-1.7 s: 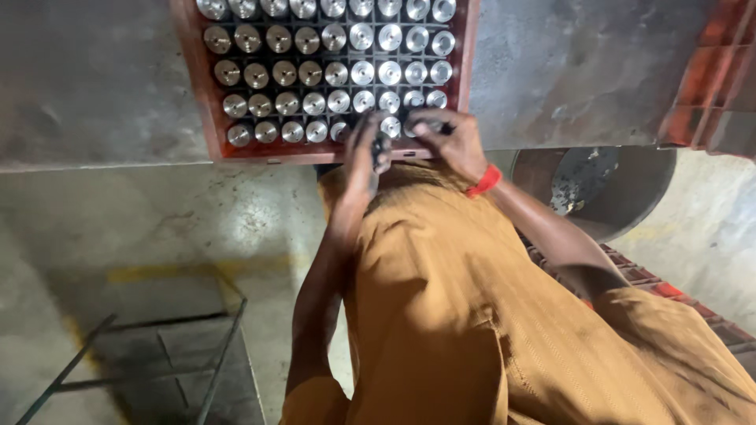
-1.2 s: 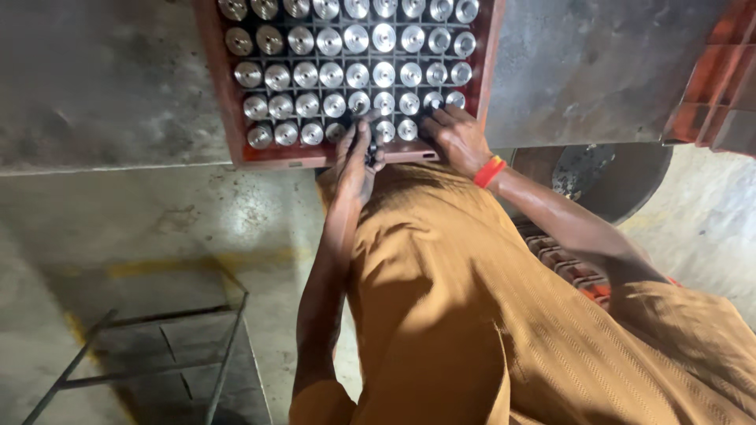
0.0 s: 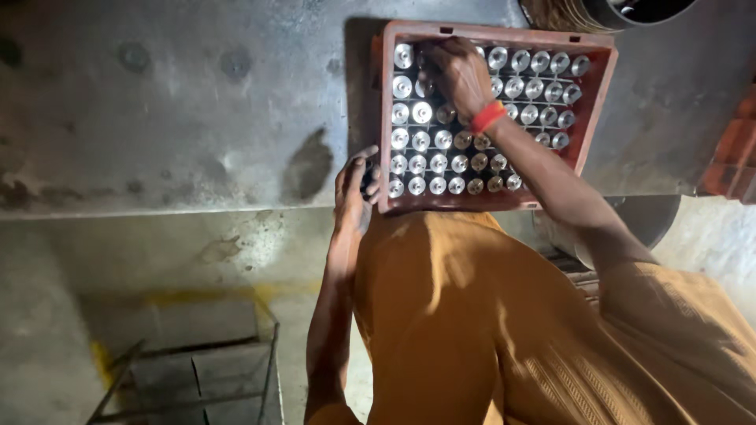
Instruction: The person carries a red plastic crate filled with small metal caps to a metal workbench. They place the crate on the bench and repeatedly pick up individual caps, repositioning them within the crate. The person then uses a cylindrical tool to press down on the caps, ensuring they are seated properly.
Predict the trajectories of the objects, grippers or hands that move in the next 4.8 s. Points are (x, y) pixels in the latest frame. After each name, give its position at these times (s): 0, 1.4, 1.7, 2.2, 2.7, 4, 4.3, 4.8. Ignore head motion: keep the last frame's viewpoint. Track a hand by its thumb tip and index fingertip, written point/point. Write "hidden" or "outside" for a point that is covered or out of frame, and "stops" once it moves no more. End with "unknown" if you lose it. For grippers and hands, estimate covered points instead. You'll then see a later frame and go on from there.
handful of small dark metal parts: (367, 179) (350, 170) (392, 162) (416, 185) (441, 196) (458, 189) (454, 189) (442, 198)
left hand: (361, 160)/(372, 147) (343, 149)/(354, 139) (402, 158)/(403, 144) (406, 162)/(415, 166) (434, 173)/(443, 167) (467, 180)/(465, 166) (457, 172)/(465, 169) (443, 175)/(448, 178)
right hand: (423, 62)/(423, 54) (416, 59)/(403, 49) (408, 164)/(404, 153) (525, 99)/(525, 85) (513, 98)/(516, 75) (495, 169)/(492, 147) (499, 170)/(496, 159) (507, 150)/(502, 132)

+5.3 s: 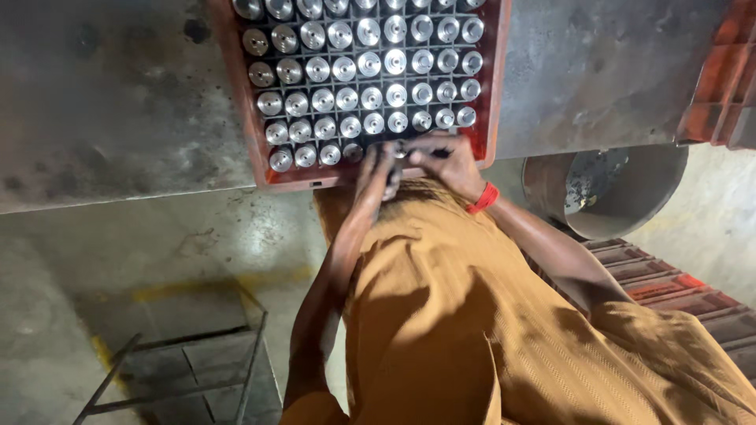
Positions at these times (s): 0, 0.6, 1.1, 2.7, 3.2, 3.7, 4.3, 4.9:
handful of small dark metal parts: (391, 175) (375, 176) (369, 177) hidden hidden hidden (356, 140) (321, 145)
left hand: (391, 151)/(397, 145) (374, 151)/(385, 155) (368, 150)/(377, 151) (339, 133)/(323, 139) (332, 138)/(326, 149) (334, 134)/(323, 130) (344, 111)/(366, 105) (310, 124)/(326, 123)
right hand: (412, 156)/(408, 141) (424, 136)/(419, 114) (430, 153)/(428, 139) unknown

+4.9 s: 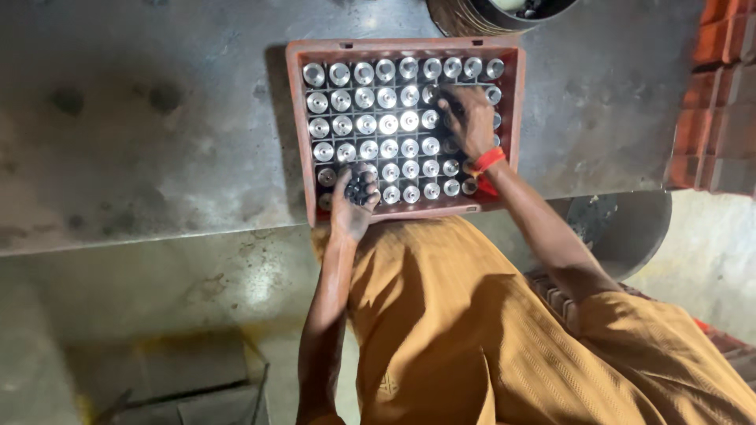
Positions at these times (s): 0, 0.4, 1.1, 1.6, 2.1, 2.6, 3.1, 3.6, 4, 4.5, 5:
handful of small dark metal parts: (357, 189) (365, 190) (374, 203) (394, 194) (380, 203) (408, 201) (385, 210) (416, 207) (386, 211) (382, 214) (378, 221)
left hand: (348, 170)/(362, 169) (355, 169)/(366, 172) (367, 183)/(379, 179) (407, 176)/(411, 167) (374, 179)/(381, 175) (414, 185)/(413, 174) (375, 194)/(384, 193) (416, 192)/(411, 173) (378, 192)/(388, 190) (372, 194)/(378, 193) (365, 205)/(374, 204)
right hand: (440, 103)/(439, 88) (430, 102)/(425, 87) (436, 130)/(428, 118) (418, 180)/(410, 161) (430, 158)/(423, 145) (421, 194)/(415, 177) (433, 180)/(423, 166) (425, 192)/(416, 188) (439, 201)/(430, 192) (447, 136)/(433, 125) (440, 127)/(423, 123)

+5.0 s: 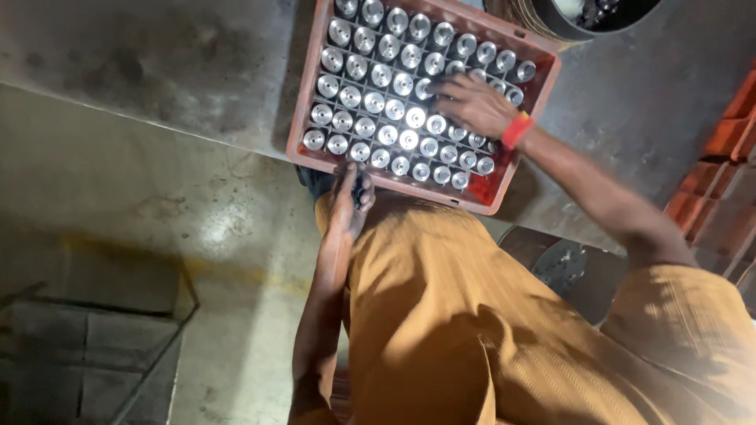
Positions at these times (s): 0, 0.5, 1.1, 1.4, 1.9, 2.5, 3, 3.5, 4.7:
handful of small dark metal parts: (358, 187) (356, 184) (376, 170) (360, 175) (339, 166) (369, 178) (353, 168) (372, 171) (344, 177)
left hand: (351, 165)/(360, 168) (349, 161)/(358, 163) (376, 151)/(384, 131) (356, 147)/(369, 145) (337, 141)/(351, 138) (370, 155)/(381, 148) (350, 148)/(354, 150) (379, 152)/(383, 148) (343, 153)/(351, 159)
right hand: (452, 116)/(438, 106) (450, 105)/(451, 96) (397, 156)/(392, 142) (393, 153)/(392, 142) (442, 82)/(433, 70) (389, 152)/(387, 140) (431, 109)/(424, 97) (388, 160)/(388, 148) (417, 161)/(416, 148)

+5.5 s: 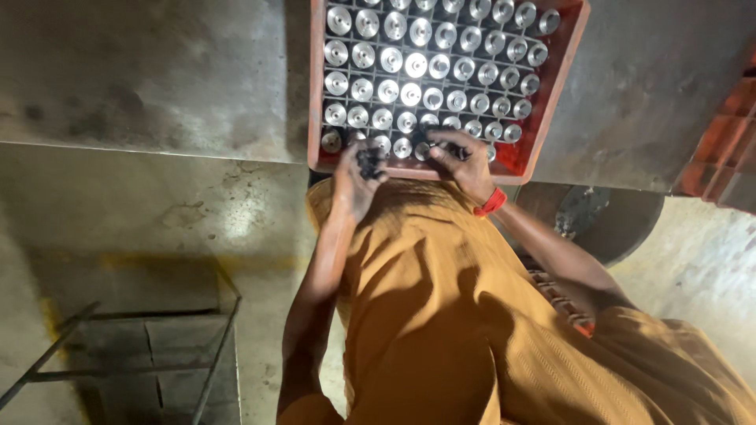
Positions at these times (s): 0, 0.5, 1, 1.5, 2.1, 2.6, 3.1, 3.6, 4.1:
handful of small dark metal parts: (370, 163) (365, 175) (379, 164) (379, 166) (352, 162) (364, 156) (373, 156) (362, 160) (381, 155)
left hand: (360, 143)/(375, 145) (358, 150)/(369, 161) (379, 141)/(384, 156) (382, 145)/(390, 144) (352, 138)/(361, 138) (363, 139)/(366, 131) (379, 138)/(382, 125) (361, 138)/(370, 132) (383, 138)/(382, 119)
right hand: (428, 155)/(428, 140) (436, 161)/(430, 148) (439, 156)/(425, 132) (404, 160)/(403, 146) (415, 144)/(415, 132) (415, 134)/(413, 115) (405, 143)/(402, 119) (425, 113)/(410, 91) (392, 143)/(387, 126)

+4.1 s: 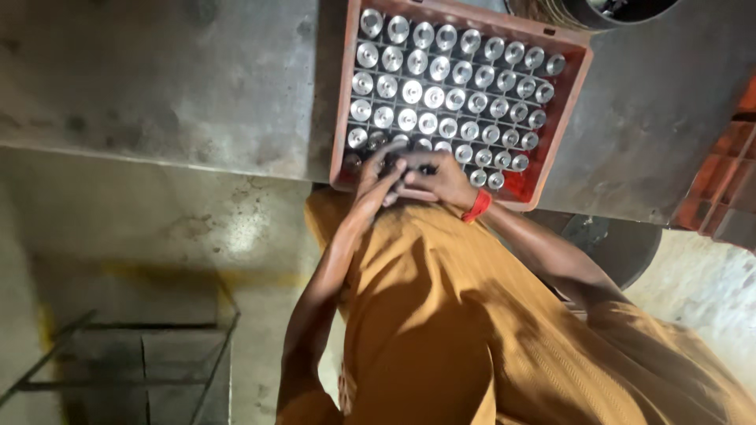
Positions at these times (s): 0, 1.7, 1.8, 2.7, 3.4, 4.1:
handful of small dark metal parts: (396, 177) hidden hidden hidden (398, 156) (368, 158)
left hand: (398, 162)/(397, 144) (364, 149)/(342, 148) (368, 151)/(345, 143) (363, 142)/(353, 132) (391, 126)/(414, 122) (361, 137)/(373, 148)

